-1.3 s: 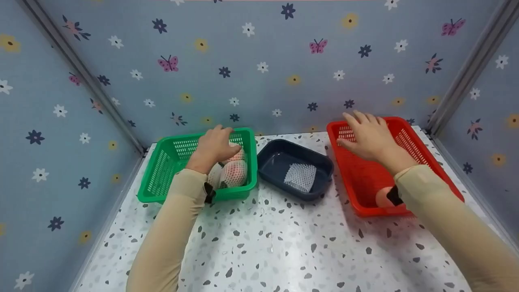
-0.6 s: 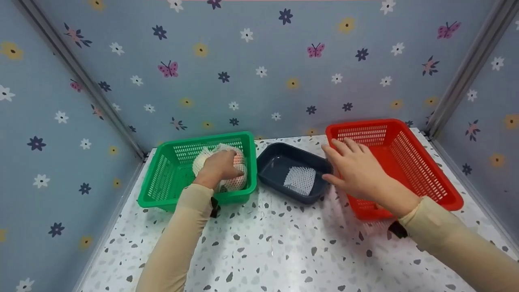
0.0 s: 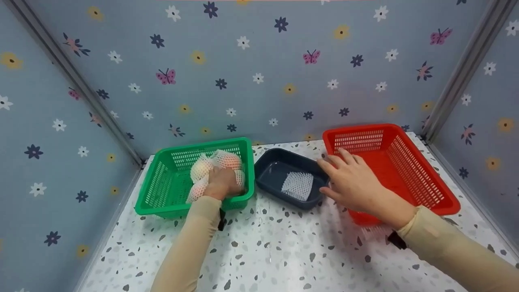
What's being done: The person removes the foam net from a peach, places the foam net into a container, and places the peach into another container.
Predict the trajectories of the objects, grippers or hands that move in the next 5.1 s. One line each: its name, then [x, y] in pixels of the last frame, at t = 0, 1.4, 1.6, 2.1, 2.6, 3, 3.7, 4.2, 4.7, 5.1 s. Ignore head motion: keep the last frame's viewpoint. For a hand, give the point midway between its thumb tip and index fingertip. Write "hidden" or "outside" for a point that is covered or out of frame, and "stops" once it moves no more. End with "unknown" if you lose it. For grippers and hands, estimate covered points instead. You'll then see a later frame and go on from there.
pink-red peach: [238, 178] [231, 170] [231, 168] [245, 170] [279, 197] [290, 211] [299, 218] [300, 220] stops
white foam net: [238, 178] [230, 168] [231, 166] [245, 169] [279, 196] [290, 211] [299, 218] [300, 221] stops
left hand: [233, 182] [224, 168] [223, 164] [240, 166] [275, 190] [288, 205] [296, 213] stops
right hand: [313, 170] [313, 185] [313, 185] [313, 188] [323, 184] [320, 193] [322, 205] [322, 209] [321, 212] [320, 218]

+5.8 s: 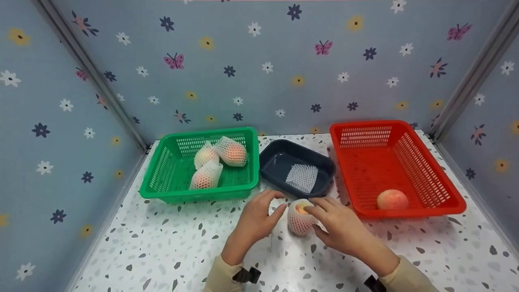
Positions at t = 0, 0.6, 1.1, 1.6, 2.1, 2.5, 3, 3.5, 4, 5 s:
pink-red peach: [301, 217] [299, 222] [299, 222] [299, 222] [306, 224] [319, 227] [325, 224] stops
white foam net: [300, 217] [297, 220] [299, 218] [301, 219] [306, 219] [319, 218] [322, 202] [312, 165] [304, 160] [297, 175]
left hand: [280, 197] [272, 197] [272, 196] [273, 192] [278, 187] [278, 186] [279, 182] stops
right hand: [303, 213] [292, 207] [298, 204] [300, 200] [309, 198] [318, 195] [327, 186] [319, 169] [305, 165] [295, 179]

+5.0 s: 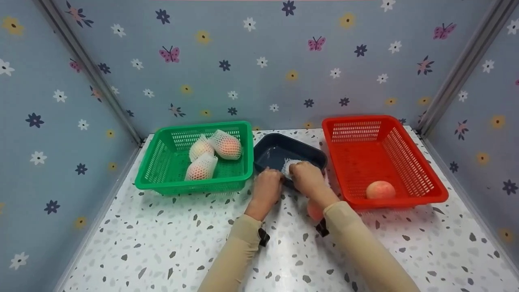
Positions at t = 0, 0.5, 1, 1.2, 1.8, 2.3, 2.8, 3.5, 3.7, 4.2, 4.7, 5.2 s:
white foam net: [290, 167] [300, 153] [299, 164] [299, 163] [300, 164] [300, 164] [300, 164] [299, 163] [300, 164] stops
right hand: [288, 171] [295, 157] [286, 175] [283, 173] [284, 172] [284, 172] [283, 172] [285, 170] [289, 171] [300, 192] [301, 201] [302, 206]

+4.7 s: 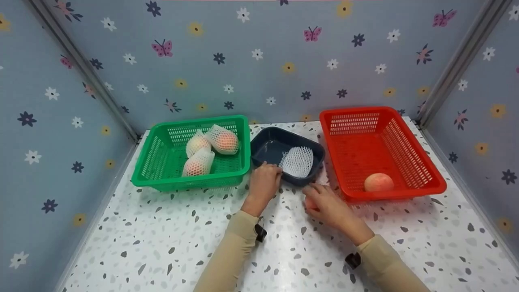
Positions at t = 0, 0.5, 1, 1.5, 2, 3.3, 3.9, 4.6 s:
pink-red peach: [311, 204] [310, 203] [312, 198] [323, 189] [356, 179] [348, 138] [347, 145] [349, 156]
left hand: [276, 167] [276, 168] [276, 167] [288, 173] [325, 186] [346, 191] stops
right hand: [299, 195] [300, 200] [298, 195] [308, 186] [339, 175] [333, 131] [332, 136] [329, 143]

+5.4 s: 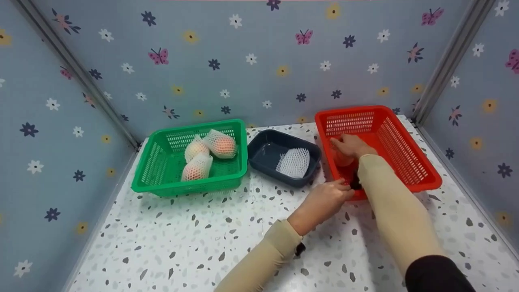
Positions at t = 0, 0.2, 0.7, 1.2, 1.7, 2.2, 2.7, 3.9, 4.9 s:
pink-red peach: [195, 170] [195, 170] [195, 170] [195, 170] [195, 170] [195, 170] [194, 171] [201, 160] [246, 178]
white foam net: [198, 167] [198, 167] [198, 167] [198, 167] [198, 167] [198, 167] [195, 169] [203, 154] [244, 178]
left hand: [341, 190] [342, 190] [343, 189] [344, 190] [311, 176] [222, 149] [188, 151] [200, 155] [248, 174]
right hand: [327, 140] [332, 134] [337, 133] [342, 156] [337, 181] [340, 192] [340, 193] [336, 194] [285, 167]

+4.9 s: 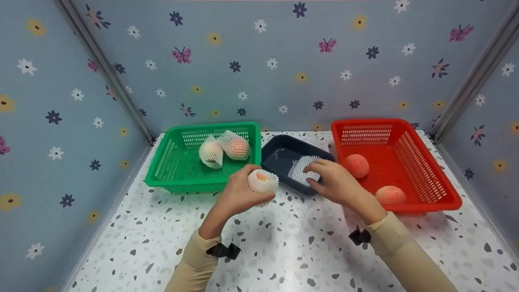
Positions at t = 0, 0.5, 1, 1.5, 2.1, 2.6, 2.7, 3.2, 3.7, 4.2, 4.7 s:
pink-red peach: [262, 182] [279, 199] [298, 206] [305, 207] [309, 212] [308, 215] [307, 215] [306, 214] [307, 215] [308, 216] [301, 216]
white foam net: [263, 182] [279, 198] [296, 202] [304, 203] [309, 208] [307, 211] [306, 210] [306, 210] [307, 212] [307, 213] [302, 210]
left hand: [262, 177] [281, 191] [300, 196] [308, 202] [311, 205] [293, 200] [287, 196] [265, 184] [268, 182] [274, 187] [280, 193]
right hand: [299, 173] [278, 170] [287, 189] [300, 198] [304, 203] [303, 202] [303, 202] [303, 201] [305, 202] [305, 200] [303, 192]

